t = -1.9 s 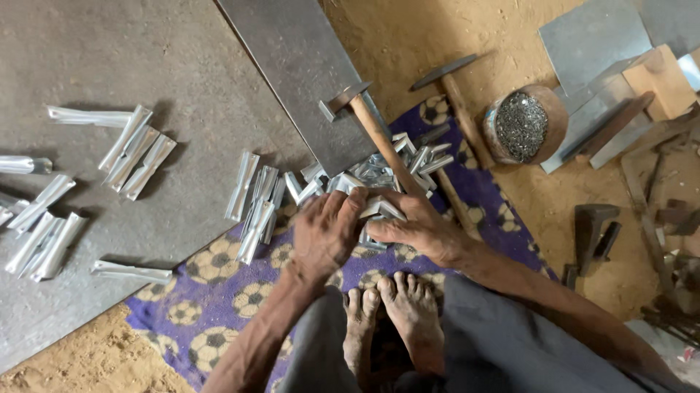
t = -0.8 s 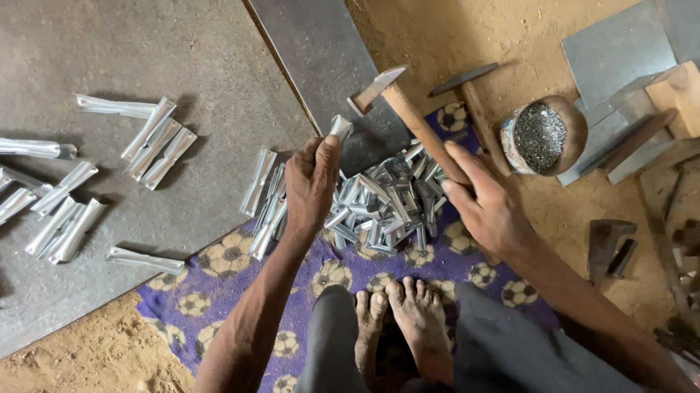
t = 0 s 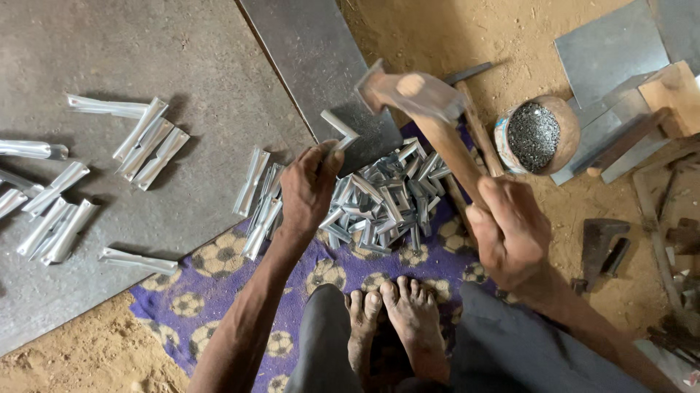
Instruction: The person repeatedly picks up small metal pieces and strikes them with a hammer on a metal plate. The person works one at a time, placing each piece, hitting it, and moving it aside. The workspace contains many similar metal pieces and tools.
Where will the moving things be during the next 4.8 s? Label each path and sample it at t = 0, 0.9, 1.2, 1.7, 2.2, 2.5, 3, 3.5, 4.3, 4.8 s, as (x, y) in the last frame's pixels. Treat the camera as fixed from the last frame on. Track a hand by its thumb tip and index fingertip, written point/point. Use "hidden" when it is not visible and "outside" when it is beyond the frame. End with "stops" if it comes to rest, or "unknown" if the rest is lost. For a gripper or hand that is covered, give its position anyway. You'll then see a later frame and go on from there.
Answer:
wooden-handled hammer with flared head: (446, 142) (400, 143) (391, 132) (405, 155) (424, 161) (407, 152) (387, 124) (409, 126) stops
folded silver metal strip: (345, 133) (343, 132) (343, 131) (340, 130) (332, 116) (333, 119) (333, 119) hidden hidden hidden
folded silver metal strip: hidden hidden hidden hidden hidden hidden hidden hidden (216, 145) (228, 128)
folded silver metal strip: hidden hidden hidden hidden hidden hidden hidden hidden (112, 118) (171, 138)
left hand: (334, 152)/(335, 148) (338, 145)/(328, 152) (339, 146)/(330, 152) (334, 152)/(328, 149) (315, 127)/(314, 157) (318, 128)/(310, 157) (319, 130)/(307, 163) (285, 181)/(249, 159) (135, 173)/(85, 122) (258, 147)/(254, 114)
right hand: (474, 209)/(485, 181) (441, 199)/(443, 176) (431, 186)/(424, 156) (437, 209)/(435, 179) (446, 212)/(452, 185) (442, 196)/(438, 174) (423, 172)/(414, 137) (438, 181)/(437, 147) stops

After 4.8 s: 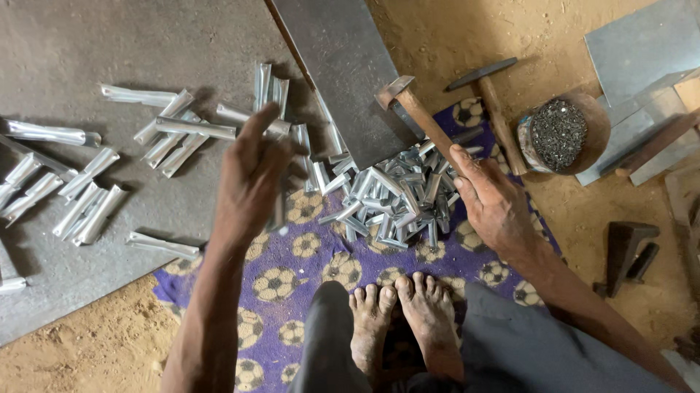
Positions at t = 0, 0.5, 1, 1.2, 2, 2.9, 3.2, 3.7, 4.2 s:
wooden-handled hammer with flared head: (430, 127) (435, 126) (405, 150) (412, 149) (416, 149) (409, 153) (419, 126) (389, 123) (398, 133)
folded silver metal strip: (278, 210) (347, 123) (348, 139) (351, 137) (349, 138) (350, 137) (351, 131) (342, 165) (378, 213)
left hand: (280, 138)/(277, 105) (330, 146)/(338, 158) (342, 149)/(337, 153) (342, 150)/(338, 154) (343, 149)/(348, 161) (342, 148)/(347, 164) (343, 149)/(338, 167) (329, 176)/(320, 165) (370, 220)/(367, 201)
right hand: (457, 182)/(458, 146) (462, 183)/(461, 150) (443, 194)/(438, 167) (446, 194)/(443, 167) (448, 194)/(447, 165) (444, 194)/(440, 168) (447, 179)/(448, 148) (398, 163)/(408, 135) (374, 222)/(365, 203)

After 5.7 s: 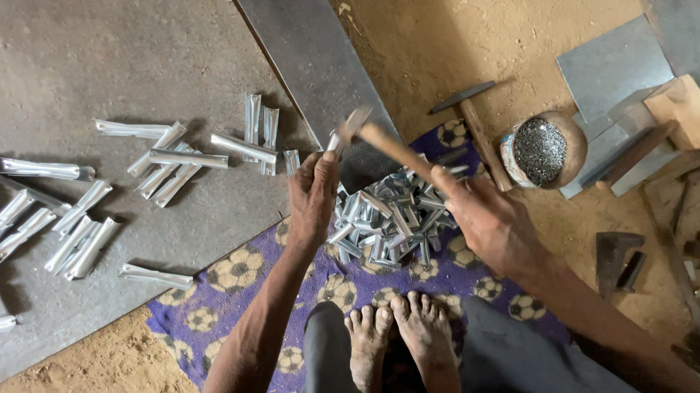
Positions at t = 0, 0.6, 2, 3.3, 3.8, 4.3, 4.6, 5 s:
wooden-handled hammer with flared head: (401, 154) (419, 155) (427, 169) (401, 135) (407, 145) (430, 157) (400, 175) (418, 156)
folded silver metal strip: (334, 144) (347, 144) (338, 132) (369, 157) hidden hidden hidden hidden
folded silver metal strip: (292, 164) (292, 164) (292, 164) (292, 164) (292, 176) (350, 154) (344, 163) (350, 156)
left hand: (327, 158)/(331, 182) (339, 164)/(337, 160) (319, 135)/(322, 166) (335, 156)/(338, 188) (284, 187)/(283, 195) (341, 166)/(336, 177) (345, 174)/(337, 183) (342, 176)/(335, 185)
right hand: (449, 201)/(441, 169) (455, 213)/(452, 187) (455, 223)/(457, 193) (423, 175)/(419, 143) (440, 200)/(435, 168) (463, 214)/(463, 187) (444, 220)/(438, 195) (452, 208)/(449, 180)

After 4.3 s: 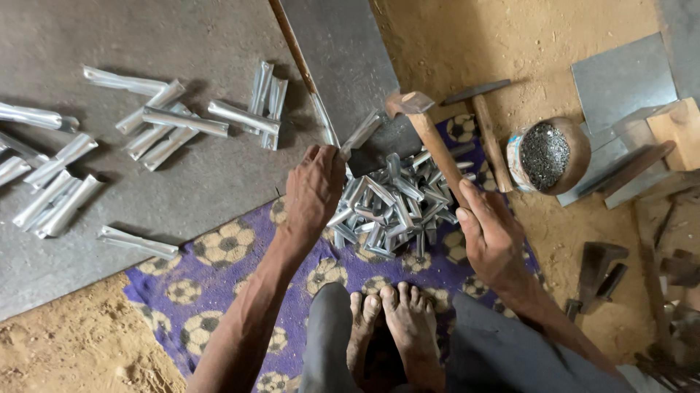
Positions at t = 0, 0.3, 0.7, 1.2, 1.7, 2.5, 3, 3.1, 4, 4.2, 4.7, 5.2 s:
wooden-handled hammer with flared head: (437, 150) (405, 165) (424, 148) (426, 154) (437, 156) (400, 132) (400, 132) (400, 132) (400, 132) (406, 133) (432, 140) (415, 159)
folded silver metal strip: (355, 138) (349, 147) (356, 139) (356, 142) (350, 138) (367, 148) (405, 228) (406, 216) (359, 136) (351, 128) stops
left hand: (343, 150)/(336, 160) (346, 158)/(336, 167) (343, 160)/(334, 169) (340, 166)/(335, 170) (337, 154)/(343, 176) (343, 160)/(338, 165) (398, 230)/(392, 213) (400, 216)/(390, 205) (356, 149)/(363, 167) (341, 139)/(345, 162) (342, 134)/(343, 162) (351, 151)/(349, 146)
right hand: (462, 211)/(467, 183) (442, 215)/(442, 189) (452, 204)/(453, 175) (451, 208)/(453, 180) (453, 205)/(459, 177) (425, 172)/(429, 137) (400, 238)/(392, 211) (403, 240)/(391, 209) (414, 160)/(435, 112) (422, 186)/(426, 144) (469, 205)/(474, 167) (459, 225)/(464, 190)

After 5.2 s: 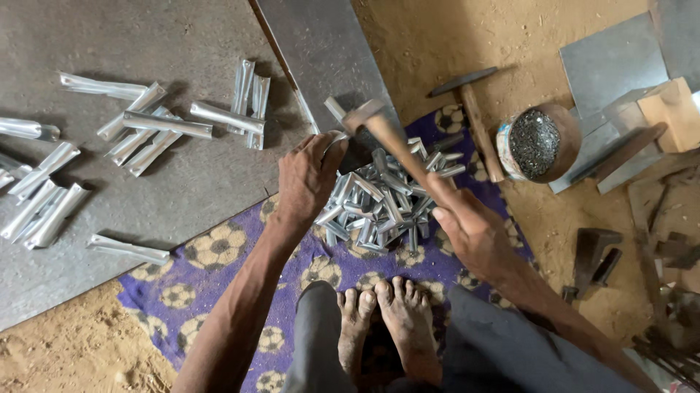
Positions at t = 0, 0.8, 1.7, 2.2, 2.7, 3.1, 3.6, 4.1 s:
wooden-handled hammer with flared head: (404, 153) (391, 124) (420, 147) (403, 156) (386, 128) (417, 126) (418, 133) (417, 136)
folded silver metal strip: (341, 120) (346, 118) (336, 111) (332, 115) (333, 116) (394, 168) hidden hidden
folded silver metal strip: (307, 115) (307, 115) (307, 115) (307, 115) (307, 115) (307, 115) (304, 116) (327, 129)
left hand: (339, 146)/(338, 142) (343, 133)/(332, 155) (319, 123)/(321, 147) (319, 117)/(302, 152) (321, 118)/(304, 153) (322, 131)/(326, 157) (314, 119)/(310, 135) (303, 146)/(309, 150)
right hand: (450, 217)/(454, 182) (435, 185)/(429, 152) (444, 208)/(447, 175) (437, 212)/(437, 184) (419, 172)/(419, 141) (445, 186)/(444, 150) (442, 191)/(443, 156) (441, 194)/(441, 159)

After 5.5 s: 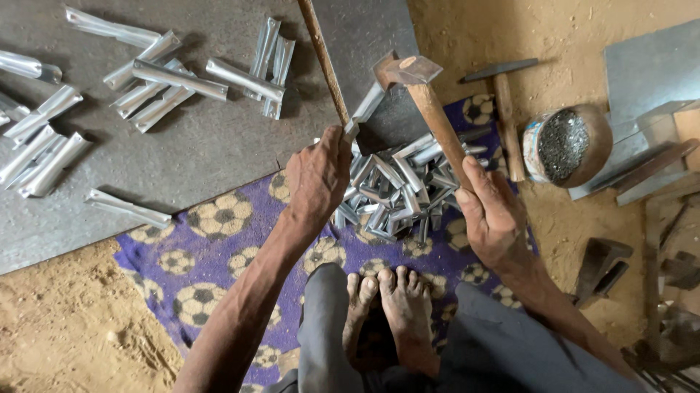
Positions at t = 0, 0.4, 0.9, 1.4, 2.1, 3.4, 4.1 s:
wooden-handled hammer with flared head: (442, 128) (477, 126) (410, 143) (419, 130) (413, 135) (465, 129) (460, 159)
folded silver metal strip: (362, 112) (355, 113) (353, 118) (330, 107) (401, 203) (371, 118) (371, 111)
left hand: (350, 135)/(341, 145) (340, 137)/(349, 157) (338, 140)/(348, 157) (320, 140)/(329, 156) (386, 200)/(373, 190) (355, 125)/(355, 151) (358, 134)/(356, 124)
right hand: (460, 190)/(467, 158) (478, 192)/(493, 161) (448, 204)/(451, 174) (440, 195)/(438, 164) (390, 221)/(380, 191) (475, 198)/(499, 158) (476, 217)/(481, 202)

